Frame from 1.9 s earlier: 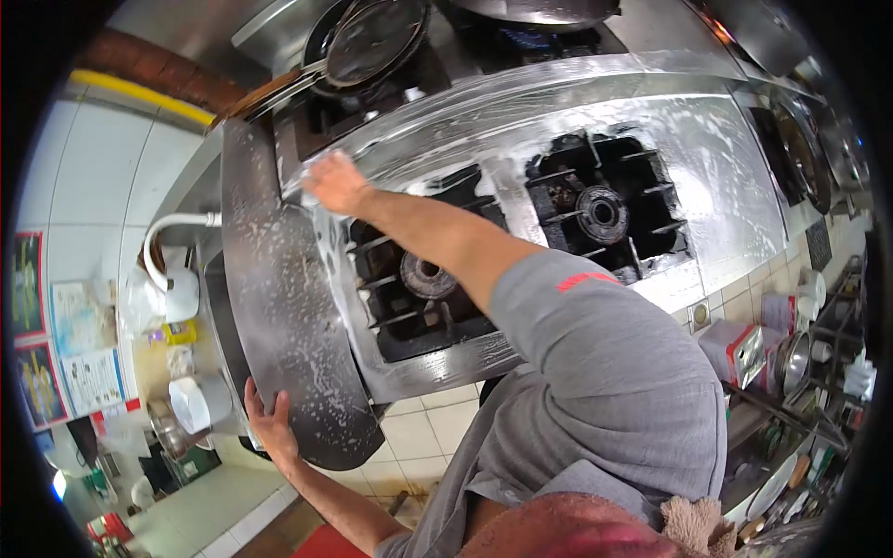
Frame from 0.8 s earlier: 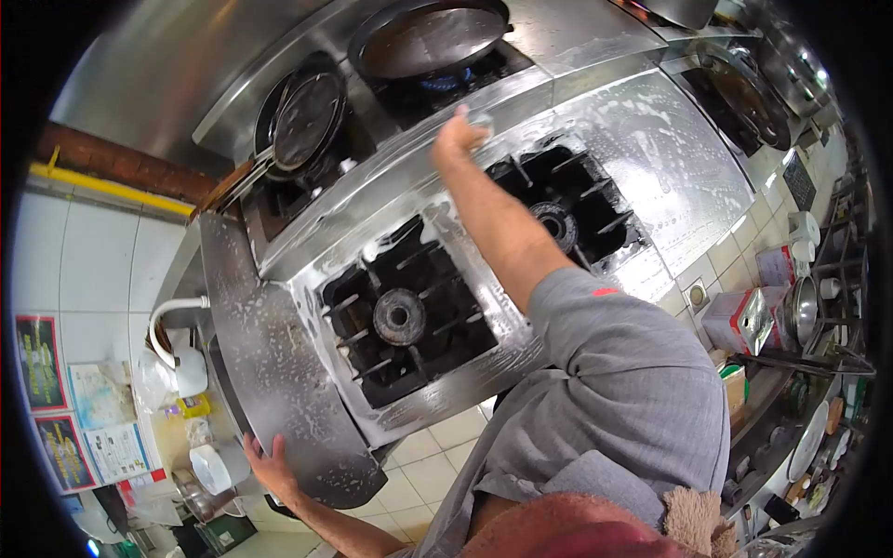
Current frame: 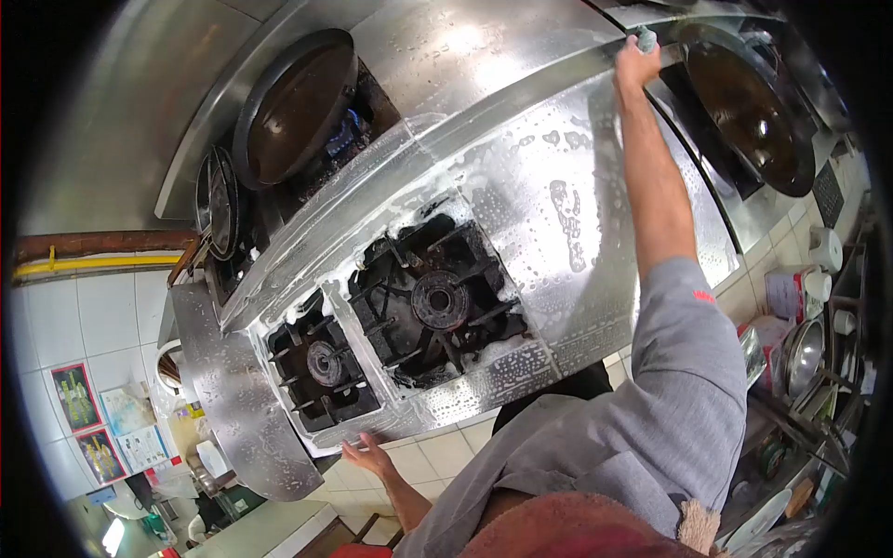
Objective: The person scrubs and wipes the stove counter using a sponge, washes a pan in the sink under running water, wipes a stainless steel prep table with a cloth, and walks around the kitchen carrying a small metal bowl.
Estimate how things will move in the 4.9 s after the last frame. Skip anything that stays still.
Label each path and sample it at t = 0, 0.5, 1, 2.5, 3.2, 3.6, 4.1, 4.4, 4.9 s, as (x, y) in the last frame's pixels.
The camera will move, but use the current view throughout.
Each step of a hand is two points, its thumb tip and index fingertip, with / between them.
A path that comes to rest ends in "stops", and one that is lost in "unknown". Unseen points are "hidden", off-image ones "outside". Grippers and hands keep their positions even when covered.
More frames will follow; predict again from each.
green scouring sponge: (646, 40) (401, 131) (582, 25) (475, 196) (513, 253) (658, 300) (582, 136) (536, 136) (630, 219)
left hand: (366, 433)/(341, 438) (360, 412)/(341, 426) (357, 414)/(342, 427) (361, 425)/(349, 431) (363, 425)/(351, 429) (366, 431)/(353, 435) (364, 426)/(353, 438) (366, 422)/(360, 443) (392, 416)/(380, 435)
right hand: (628, 37)/(639, 31) (413, 149)/(398, 130) (593, 34)/(584, 16) (469, 212)/(466, 188) (509, 272)/(506, 247) (649, 312)/(659, 285) (546, 145)/(557, 122) (516, 157)/(513, 130) (612, 230)/(622, 203)

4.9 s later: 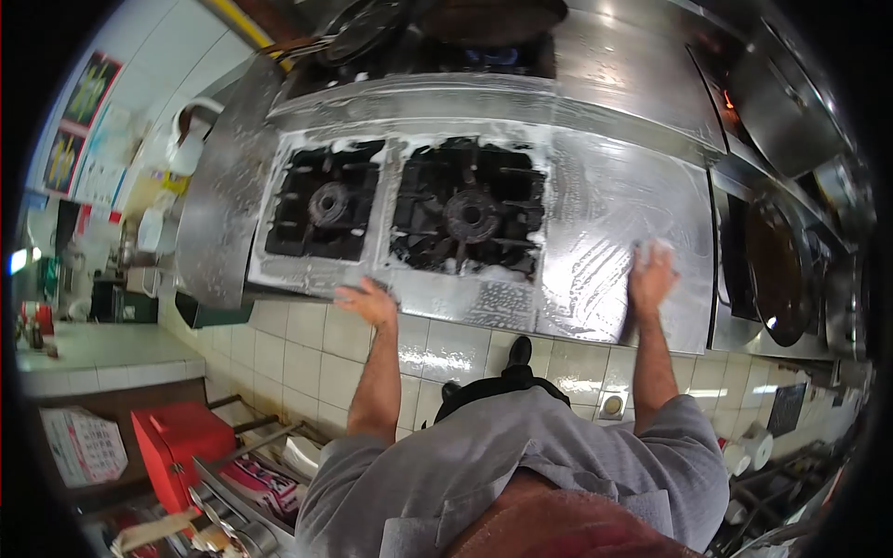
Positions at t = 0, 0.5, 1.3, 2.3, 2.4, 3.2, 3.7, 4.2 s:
green scouring sponge: (654, 254) (592, 325) (234, 283) (139, 243) (140, 243) (141, 238) (137, 193) (263, 209)
small black scrubbing pad: hidden hidden hidden (150, 229) (161, 230) (169, 258) stops
left hand: (363, 277)/(336, 289) (303, 405)/(287, 401) (246, 369)/(244, 364) (148, 262)/(145, 249) (145, 260)/(143, 244) (163, 262)/(156, 260) (207, 251)/(209, 237) (223, 254)/(231, 243)
right hand: (638, 251)/(655, 241) (583, 317)/(608, 307) (249, 283)/(241, 268) (138, 235)/(145, 223) (146, 234)/(154, 225) (145, 244)/(154, 238) (146, 194)/(150, 181) (260, 219)/(271, 213)

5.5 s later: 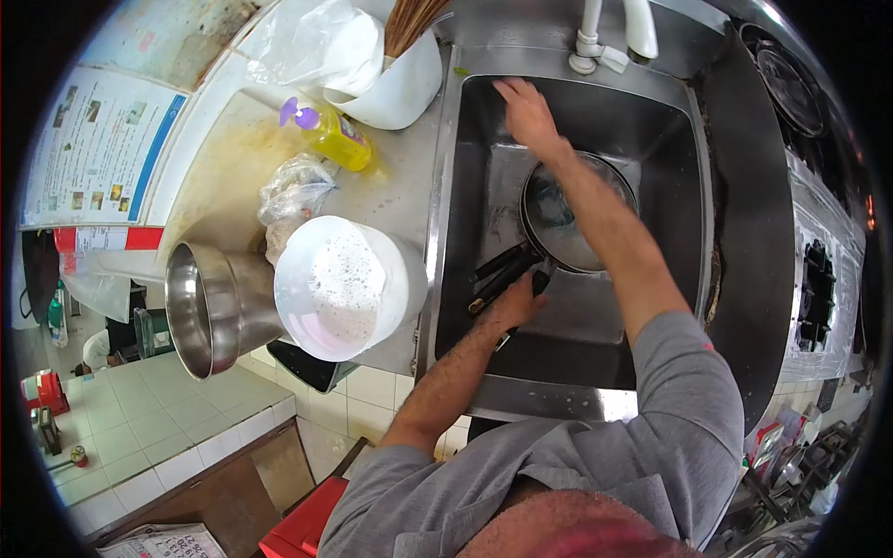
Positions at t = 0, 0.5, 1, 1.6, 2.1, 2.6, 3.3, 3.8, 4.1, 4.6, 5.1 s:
green scouring sponge: (555, 206) (555, 206) (555, 206) (555, 206) (555, 206) (605, 227) (616, 206) (555, 167) (534, 179) (614, 208) (588, 184)
crumpled clear plastic bag: (296, 188) (296, 188) (296, 188) (316, 184) stops
left hand: (543, 297)/(525, 279) (540, 295)/(525, 279) (480, 374)/(485, 361) (302, 213)/(297, 205) (350, 349)/(336, 341) (526, 314)/(514, 276) (522, 315)/(515, 292) (519, 315)/(513, 287) (521, 310)/(514, 280) (516, 301)/(508, 277) (512, 307)/(506, 284)
right hand: (510, 110)/(498, 86) (478, 102)/(472, 97) (302, 190)/(301, 185) (337, 199)/(334, 190) (447, 145)/(454, 124) (573, 235)/(589, 209) (595, 205)/(596, 199) (546, 174)/(561, 162) (525, 184)/(535, 168) (599, 221)/(596, 210) (571, 201)/(568, 181)

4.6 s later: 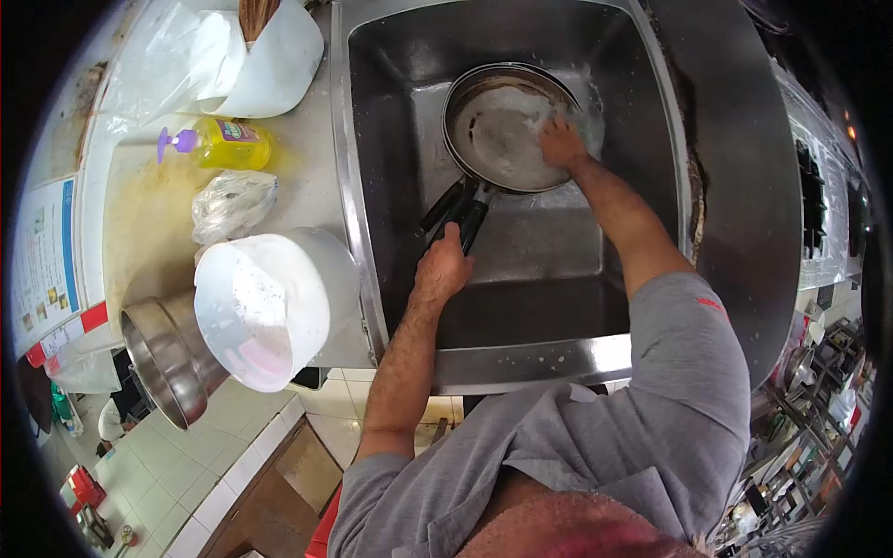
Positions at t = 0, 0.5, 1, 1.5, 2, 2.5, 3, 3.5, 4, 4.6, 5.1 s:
green scouring sponge: (561, 128) (525, 108) (498, 200) (701, 166) (632, 164) (577, 167) (201, 329) (259, 311) stops
steel frying pan with silver-tipped black handle: (513, 128) (511, 133) (527, 142) (600, 170) (592, 173) (483, 141) (463, 192) (470, 113) (520, 102) (524, 77) (540, 77)
left hand: (466, 259)/(452, 234) (463, 266)/(451, 242) (477, 241)/(466, 231) (552, 284)/(544, 289) (536, 368)/(513, 352) (512, 282)/(500, 277) (489, 303)/(486, 308) (500, 235)/(487, 230) (534, 188)/(529, 188) (518, 3)/(542, 27) outside/(560, 0)
right hand: (548, 145)/(543, 134) (511, 130)/(503, 109) (474, 180)/(474, 177) (684, 172)/(694, 131) (615, 64)/(592, 53) (591, 146)/(576, 141) (184, 331)/(174, 299) outside outside (495, 2)/(487, 12) outside

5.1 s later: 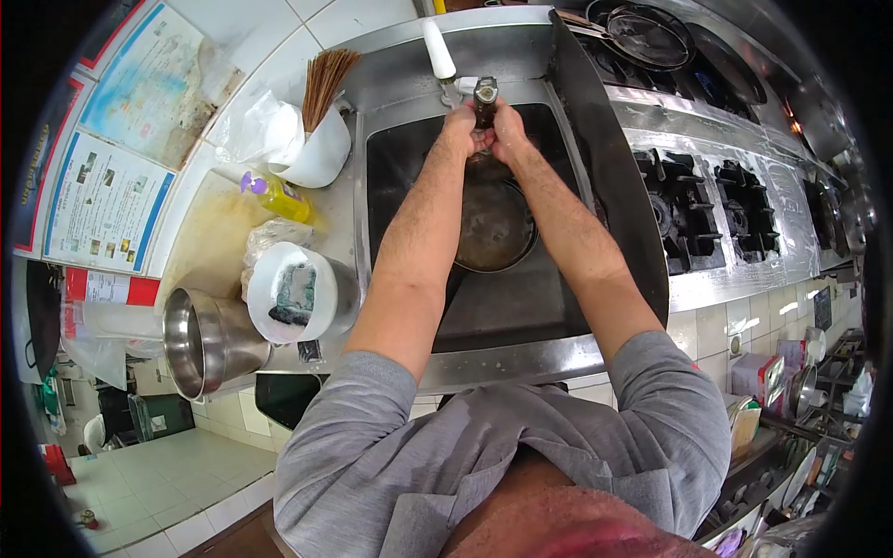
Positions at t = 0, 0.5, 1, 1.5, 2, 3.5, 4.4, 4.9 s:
steel frying pan with silver-tipped black handle: (487, 166) (477, 166) (487, 170) (476, 204) (491, 204) (480, 167) (479, 199) (422, 246)
left hand: (473, 100)/(484, 111) (466, 106)/(480, 111) (493, 151)/(489, 165) (492, 237)/(488, 245) (491, 296)/(482, 289) (486, 278)/(477, 277) (483, 295)/(474, 293) (418, 376)/(406, 368)
right hand: (484, 100)/(467, 104) (471, 79)/(456, 90) (517, 160)/(513, 160) (489, 210)/(485, 201) (468, 127)/(451, 148) (429, 153)/(431, 161) (468, 118)/(469, 116) (469, 73)/(471, 90)

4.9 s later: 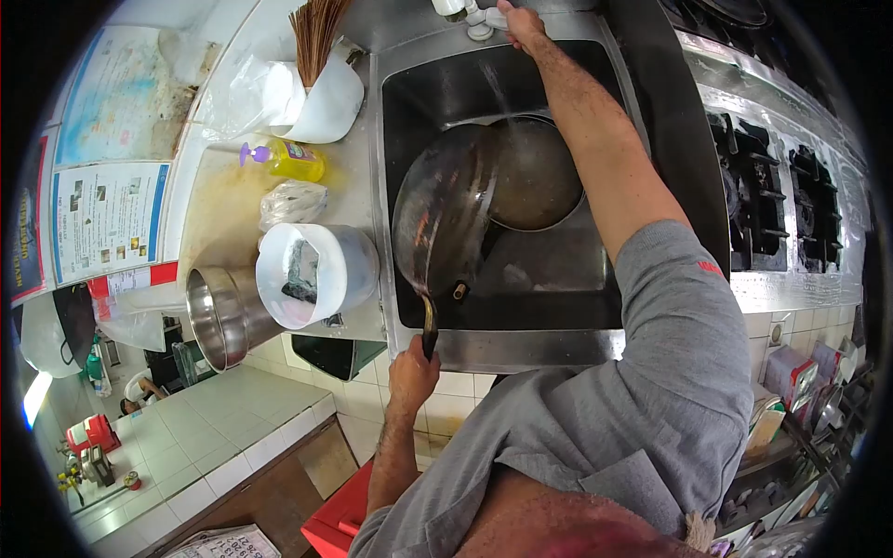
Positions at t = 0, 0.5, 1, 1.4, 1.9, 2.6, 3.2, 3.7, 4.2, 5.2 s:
steel frying pan with silver-tipped black handle: (445, 209) (411, 209) (629, 473) (739, 507) (671, 447) (693, 281) hidden hidden hidden hidden
left hand: (435, 356)/(424, 346) (422, 359)/(409, 352) (529, 472)/(519, 462) (666, 504)/(679, 493) (722, 383)/(736, 369) (724, 349)/(739, 339) (728, 346)/(745, 332) (737, 377)/(754, 369) unknown
right hand: (498, 3)/(503, 22) (541, 169)/(551, 155) (510, 483)/(507, 460) (663, 526)/(663, 524) (629, 468)/(627, 472) (674, 325)/(681, 318) (643, 338)/(650, 328) (700, 457)/(703, 451) unknown

